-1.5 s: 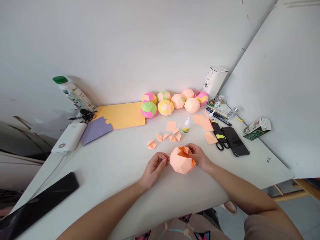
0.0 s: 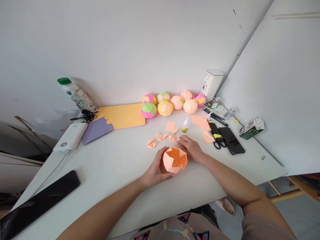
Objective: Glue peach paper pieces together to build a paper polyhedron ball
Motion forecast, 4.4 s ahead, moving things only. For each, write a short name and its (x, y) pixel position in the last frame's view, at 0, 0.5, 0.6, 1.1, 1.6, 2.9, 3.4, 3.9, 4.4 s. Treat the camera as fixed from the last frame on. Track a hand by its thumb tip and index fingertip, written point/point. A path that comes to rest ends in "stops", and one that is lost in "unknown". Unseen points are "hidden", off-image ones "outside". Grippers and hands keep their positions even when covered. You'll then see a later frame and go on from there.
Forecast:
small folded peach paper piece: (178, 139) (181, 143) (182, 143) (186, 142) (183, 171) (189, 174) (182, 169) (187, 172) (187, 172)
glue bottle with yellow label: (185, 127) (185, 127) (185, 127) (185, 127) (185, 127) hidden (205, 136) (201, 148) (202, 149)
left hand: (174, 175)/(169, 147) (164, 165)/(167, 148) (161, 160)/(166, 148) (156, 154)/(161, 151) (186, 180)/(186, 176) (188, 171)/(191, 182) (181, 167)/(183, 179) (187, 169)/(191, 181) (187, 169)/(190, 181)
right hand: (182, 145)/(176, 144) (184, 144)/(180, 145) (184, 144)/(182, 145) (187, 144)/(187, 143) (187, 175)/(185, 181) unknown

